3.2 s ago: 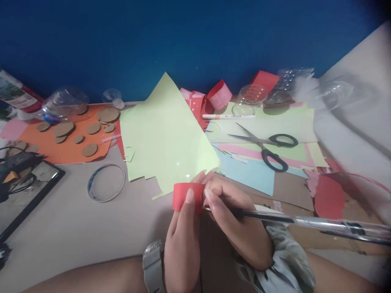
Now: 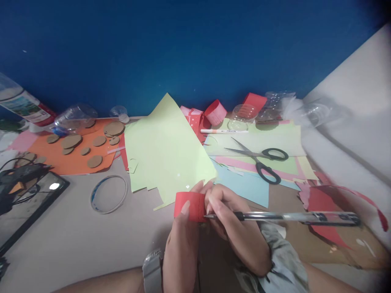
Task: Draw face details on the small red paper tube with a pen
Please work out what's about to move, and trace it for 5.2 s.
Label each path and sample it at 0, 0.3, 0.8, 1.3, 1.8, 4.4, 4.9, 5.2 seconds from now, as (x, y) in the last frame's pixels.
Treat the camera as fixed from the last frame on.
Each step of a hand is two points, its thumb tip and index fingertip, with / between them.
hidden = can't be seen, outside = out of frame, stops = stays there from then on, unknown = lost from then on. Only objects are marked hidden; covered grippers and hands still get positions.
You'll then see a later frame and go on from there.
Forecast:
clear pen with black grip: (275, 217) (276, 207) (284, 218) (284, 225) (282, 221) (287, 223) (282, 221) (285, 228)
right hand: (205, 192)/(213, 215) (213, 180)/(217, 204) (217, 179)/(217, 203) (218, 178)/(216, 204) (215, 180)/(216, 207) (209, 179)/(215, 205) (210, 180)/(208, 205) (213, 183)/(211, 207)

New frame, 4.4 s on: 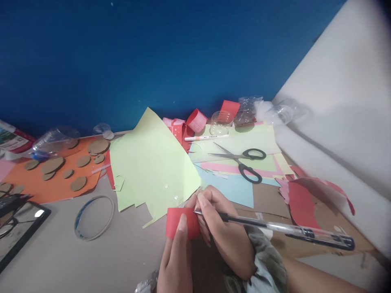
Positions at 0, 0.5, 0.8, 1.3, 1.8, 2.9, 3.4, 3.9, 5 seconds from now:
clear pen with black grip: (264, 225) (260, 222) (263, 229) (264, 230) (263, 229) (262, 227) (262, 229) (260, 235) (261, 228)
right hand: (192, 189)/(202, 214) (193, 190)/(196, 215) (196, 192)/(199, 217) (195, 193)/(200, 216) (195, 195)/(199, 218) (194, 195)/(200, 218) (194, 197)/(198, 220) (195, 198)/(199, 222) (192, 196)/(203, 220)

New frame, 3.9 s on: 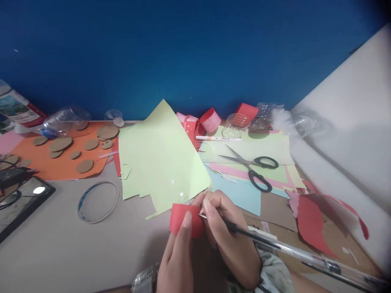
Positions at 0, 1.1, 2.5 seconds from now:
left hand: (186, 223)/(196, 213) (196, 214)/(200, 202) (189, 204)/(202, 196)

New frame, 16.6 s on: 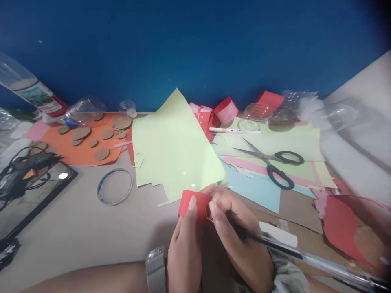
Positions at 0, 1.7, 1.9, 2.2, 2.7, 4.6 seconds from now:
clear pen with black grip: (292, 253) (288, 253) (288, 251) (296, 263) (294, 265) (286, 255)

